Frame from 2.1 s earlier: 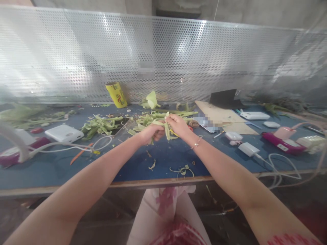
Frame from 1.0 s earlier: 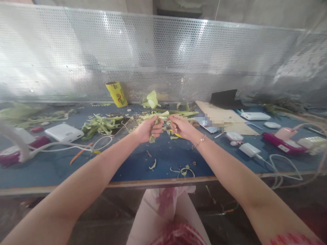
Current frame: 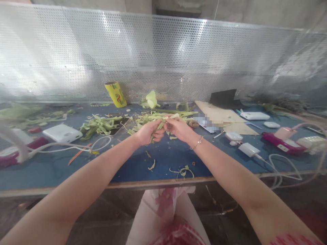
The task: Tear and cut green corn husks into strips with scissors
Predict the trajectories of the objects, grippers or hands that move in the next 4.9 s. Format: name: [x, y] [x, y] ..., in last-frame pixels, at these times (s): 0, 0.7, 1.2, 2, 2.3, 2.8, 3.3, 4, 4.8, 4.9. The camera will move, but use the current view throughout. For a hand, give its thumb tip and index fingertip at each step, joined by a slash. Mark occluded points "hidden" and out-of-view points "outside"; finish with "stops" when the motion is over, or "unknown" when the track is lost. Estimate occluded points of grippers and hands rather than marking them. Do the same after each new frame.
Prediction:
left hand: [161, 119]/[164, 129] [160, 120]/[156, 120] [157, 119]/[162, 115] [159, 122]/[164, 118] [157, 119]/[161, 115] [156, 123]/[163, 119] [160, 123]/[160, 121] stops
right hand: [165, 118]/[165, 120] [164, 121]/[163, 117] [162, 122]/[162, 120] [161, 126]/[163, 118] [161, 129]/[162, 116] [161, 128]/[158, 124] [162, 125]/[159, 127] [165, 122]/[164, 124] [166, 120]/[165, 121] [166, 120]/[165, 121]

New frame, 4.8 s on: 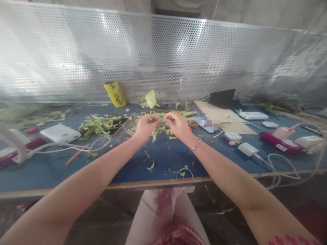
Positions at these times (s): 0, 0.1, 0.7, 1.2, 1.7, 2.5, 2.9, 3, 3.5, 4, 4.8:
knotted corn husk strips: [158, 126] [159, 125] [160, 120] [160, 120] [160, 123] [162, 119] [164, 120] [164, 121] [164, 122] stops
left hand: [162, 122]/[159, 119] [163, 123]/[160, 120] [163, 122]/[157, 119] [159, 119]/[156, 118] [161, 121]/[160, 122] [163, 121]/[163, 125] [164, 121]/[162, 123] [165, 122]/[161, 122] [164, 122]/[161, 124] [159, 127]/[163, 122] [160, 125]/[161, 121]
right hand: [165, 120]/[164, 122] [165, 120]/[164, 121] [165, 119]/[168, 120] [167, 116]/[166, 115] [166, 119]/[161, 120] [162, 122]/[165, 112] [167, 115]/[165, 112] [166, 116]/[166, 113] [164, 119]/[162, 120] [163, 119]/[163, 119] [164, 120]/[168, 118]

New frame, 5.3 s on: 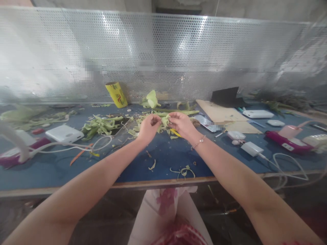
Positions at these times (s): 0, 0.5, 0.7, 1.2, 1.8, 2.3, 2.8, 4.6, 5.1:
knotted corn husk strips: [165, 122] [165, 120] [164, 120] [164, 120] [165, 122] [165, 122] [164, 120] [154, 130] [154, 136]
left hand: [161, 123]/[160, 121] [165, 120]/[162, 122] [164, 120]/[161, 122] [163, 119]/[161, 121] [165, 121]/[162, 123] [164, 120]/[161, 122] [161, 126]/[163, 116] [160, 127]/[157, 122] [166, 135]/[164, 129]

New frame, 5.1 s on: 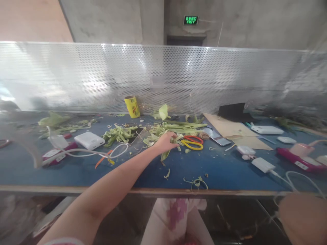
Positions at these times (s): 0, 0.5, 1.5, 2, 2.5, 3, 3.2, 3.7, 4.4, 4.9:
large green corn husk: hidden hidden [184, 118] [181, 112] [166, 118] [160, 117] [158, 119] [150, 124] [144, 123] [140, 125]
yellow and red scissors: [190, 142] [190, 142] [190, 142] [190, 142] [190, 142] [190, 142] [190, 142] [190, 142] [192, 144] [190, 129]
left hand: [178, 145]/[176, 140] [179, 141]/[177, 134] [164, 126]/[162, 127] [172, 134]/[173, 132] [171, 127]/[170, 127] [172, 129]/[170, 127] [171, 130]/[170, 127] [161, 125]/[160, 122] [158, 124]/[157, 118] [156, 125]/[154, 118]

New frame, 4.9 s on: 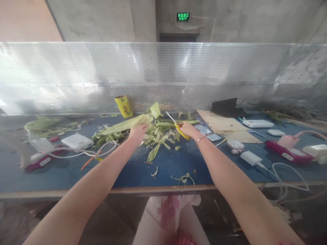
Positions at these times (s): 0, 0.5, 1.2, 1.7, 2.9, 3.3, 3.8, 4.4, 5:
large green corn husk: [129, 125] [131, 123] [130, 123] [134, 123] [138, 123] stops
yellow and red scissors: [178, 127] [172, 127] [160, 129] [162, 127] [163, 127] [163, 127] [165, 125] [177, 135] [185, 133]
left hand: [146, 124]/[143, 117] [145, 121]/[144, 114] [143, 117]/[143, 111] [145, 119]/[147, 117] [148, 121]/[151, 119] [149, 122]/[152, 122] [151, 122]/[153, 121] [153, 124]/[152, 119] [157, 130]/[159, 122]

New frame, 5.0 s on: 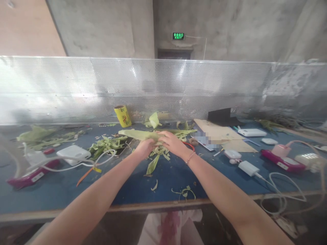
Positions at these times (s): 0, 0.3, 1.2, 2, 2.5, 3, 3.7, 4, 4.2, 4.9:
large green corn husk: [140, 135] [140, 136] [141, 137] [141, 137] [140, 137] [143, 136] [148, 135] [147, 135] [149, 134] [172, 160]
left hand: [157, 141]/[159, 133] [159, 139]/[158, 135] [159, 139]/[158, 134] [159, 139]/[158, 134] [159, 138]/[157, 135] [157, 135]/[155, 134] [160, 138]/[159, 134] [161, 139]/[160, 135] [161, 139]/[160, 134] [165, 141]/[165, 143]
right hand: [162, 143]/[157, 142] [164, 140]/[158, 141] [166, 138]/[159, 140] [166, 138]/[159, 140] [166, 139]/[159, 138] [168, 137]/[162, 137] [166, 135]/[167, 135] [168, 133]/[170, 133] [168, 133]/[169, 133] [164, 136]/[163, 135]

